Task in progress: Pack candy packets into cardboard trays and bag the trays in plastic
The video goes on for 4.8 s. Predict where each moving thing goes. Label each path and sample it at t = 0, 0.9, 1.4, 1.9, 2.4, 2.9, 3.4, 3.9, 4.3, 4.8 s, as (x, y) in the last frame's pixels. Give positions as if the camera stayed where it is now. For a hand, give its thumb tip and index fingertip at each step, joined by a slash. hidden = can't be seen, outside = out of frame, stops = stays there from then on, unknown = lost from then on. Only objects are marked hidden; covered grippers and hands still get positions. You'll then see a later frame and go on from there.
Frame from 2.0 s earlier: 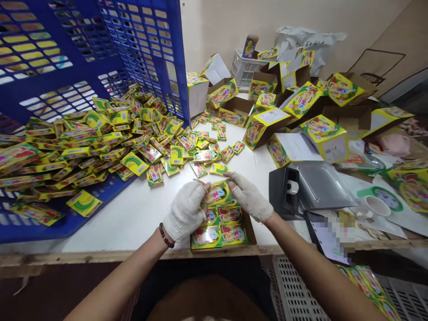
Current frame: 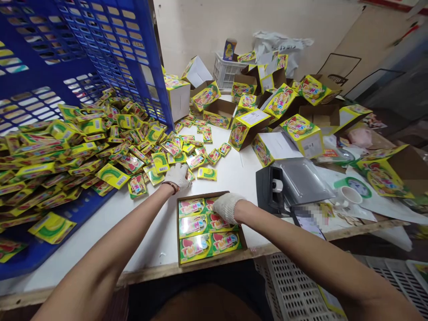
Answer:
yellow-green candy packet: (187, 176) (212, 191) (217, 202) (218, 204) hidden hidden hidden hidden hidden hidden
yellow-green candy packet: (207, 174) (207, 174) (207, 174) (207, 174) (203, 174) (203, 218) (190, 252) stops
yellow-green candy packet: hidden hidden hidden hidden hidden hidden (166, 180) (195, 211) (198, 200) (191, 227)
yellow-green candy packet: hidden hidden hidden hidden hidden hidden hidden (150, 182) (153, 189) (150, 196)
left hand: (190, 182)/(190, 172) (197, 203)/(207, 190) (209, 217)/(215, 216) (213, 215)/(216, 217) (231, 223)/(226, 210) (174, 171)/(167, 160) (161, 178)/(167, 173) (182, 196)/(183, 200) (164, 187)/(158, 187) (154, 192)/(151, 191)
right hand: (230, 220)/(221, 216) (220, 175)/(211, 186) (219, 196)/(222, 193) (220, 196)/(220, 199) (206, 184)/(203, 173) (205, 229)/(210, 206) (201, 256)/(191, 251) (194, 201)/(196, 190) (193, 203)/(193, 189) (184, 219)/(184, 216)

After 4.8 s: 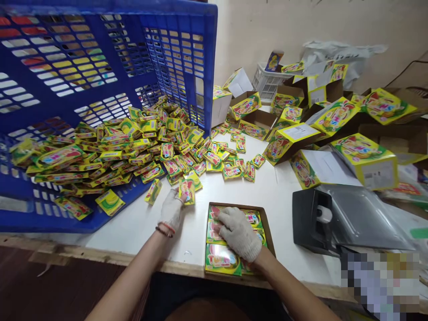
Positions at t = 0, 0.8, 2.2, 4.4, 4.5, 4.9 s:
yellow-green candy packet: (187, 192) (217, 211) hidden hidden hidden hidden
yellow-green candy packet: hidden (179, 181) (221, 220) (222, 232) stops
yellow-green candy packet: hidden hidden hidden (175, 168) (185, 174) (228, 191)
left hand: (190, 189)/(185, 187) (197, 187)/(196, 186) (215, 220)/(223, 213) (174, 162)/(173, 163) (185, 170)/(183, 169) (205, 173)/(201, 169)
right hand: (214, 221)/(214, 218) (220, 207)/(219, 208) (222, 223)/(221, 193) (220, 213)/(213, 200) (222, 206)/(219, 190) (235, 187)/(234, 181)

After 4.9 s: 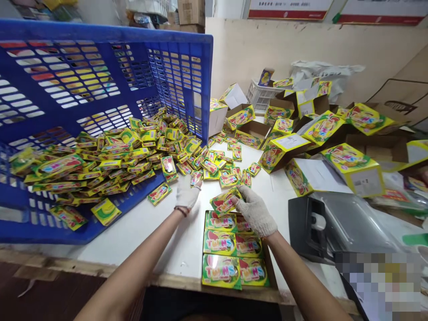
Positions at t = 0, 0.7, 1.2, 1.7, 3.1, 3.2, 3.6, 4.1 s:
yellow-green candy packet: (225, 201) (227, 196) (221, 222) (222, 218) stops
yellow-green candy packet: (197, 179) (228, 190) (239, 226) (252, 268) (264, 267) (265, 267) (282, 260) (310, 250)
left hand: (202, 182)/(199, 179) (202, 197)/(199, 186) (213, 213)/(212, 199) (230, 260)/(233, 239) (241, 256)/(240, 249) (255, 259)/(253, 258) (259, 259)/(261, 248) (258, 270)/(269, 259)
right hand: (232, 197)/(231, 190) (232, 197)/(231, 192) (225, 226)/(219, 219) (258, 260)/(254, 256) (276, 245)/(261, 224) (278, 237)/(267, 220) (290, 259)/(288, 248) (326, 250)/(324, 246)

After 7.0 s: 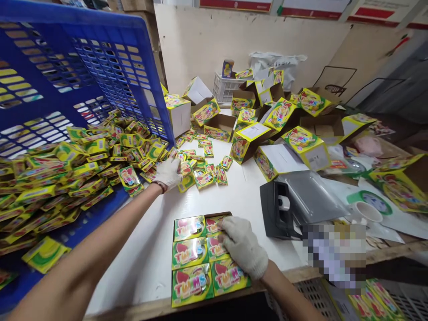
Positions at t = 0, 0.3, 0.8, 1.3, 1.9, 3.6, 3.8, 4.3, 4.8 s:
yellow-green candy packet: (179, 168) (217, 196) (216, 224) (218, 224) (218, 224) hidden hidden hidden hidden
yellow-green candy packet: (187, 182) (187, 182) (187, 182) (187, 182) (190, 183) (220, 225) (220, 225) hidden hidden
yellow-green candy packet: hidden (171, 182) (171, 182) (171, 182) (171, 182) (169, 201) (208, 206) (217, 227) (213, 221)
left hand: (184, 175)/(181, 166) (216, 199)/(214, 196) (198, 224)/(200, 224) (197, 223)/(200, 222) (201, 192)/(199, 192) (171, 208)/(171, 198) (197, 220)/(203, 200) (196, 224)/(195, 219) (200, 223)/(196, 221)
right hand: (221, 232)/(217, 229) (218, 208)/(220, 185) (209, 219)/(212, 220) (217, 213)/(210, 202) (224, 219)/(221, 217) (221, 196)/(219, 188) (211, 199)/(208, 190) (217, 217)/(210, 214) (220, 213)/(215, 208)

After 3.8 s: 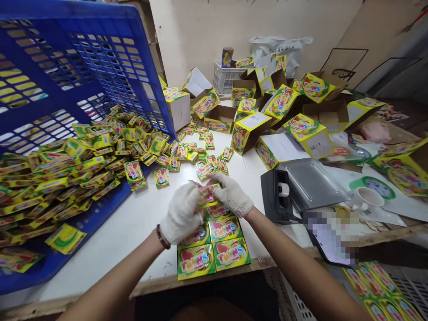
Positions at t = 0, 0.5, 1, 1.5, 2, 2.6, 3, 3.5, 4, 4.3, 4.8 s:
yellow-green candy packet: (208, 193) (217, 213) (214, 208) (221, 208) stops
clear plastic sheet: hidden hidden hidden hidden hidden (311, 174) (272, 189) (209, 174) (222, 195) (222, 195) (202, 183)
left hand: (198, 205)/(203, 187) (197, 210)/(196, 206) (201, 209)/(198, 208) (227, 213)/(222, 197) (226, 211)/(220, 196) (227, 212)/(222, 197) (232, 197)/(217, 158) (175, 183)/(163, 172) (202, 214)/(207, 195) (202, 214)/(207, 196) (190, 194)/(192, 191)
right hand: (210, 186)/(207, 178) (217, 204)/(211, 202) (220, 200)/(216, 196) (232, 196)/(229, 192) (298, 192)/(300, 193) (301, 188)/(301, 191) (309, 187)/(310, 196) (240, 187)/(248, 192) (209, 212)/(206, 214) (208, 211)/(206, 217) (241, 189)/(244, 197)

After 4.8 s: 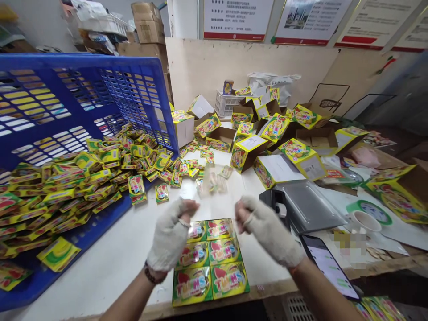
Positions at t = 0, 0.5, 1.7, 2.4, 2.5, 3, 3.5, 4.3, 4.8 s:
cardboard tray of candy packets: (209, 259) (209, 259) (209, 259) (209, 259) (209, 259) (209, 259) (209, 259) (211, 254) (217, 237)
clear plastic sheet: (204, 201) (197, 259) (210, 262) (208, 259) (208, 258) (207, 255) (209, 258) (209, 253) (215, 235)
clear plastic sheet: (224, 192) hidden (310, 204) stops
left hand: (192, 211)/(194, 207) (178, 246)/(179, 258) (234, 252)/(235, 229) (242, 269)/(237, 230) (242, 267)/(237, 230) (246, 266)/(237, 231) (244, 261)/(238, 230) (213, 300)/(228, 287) (214, 274)/(228, 265)

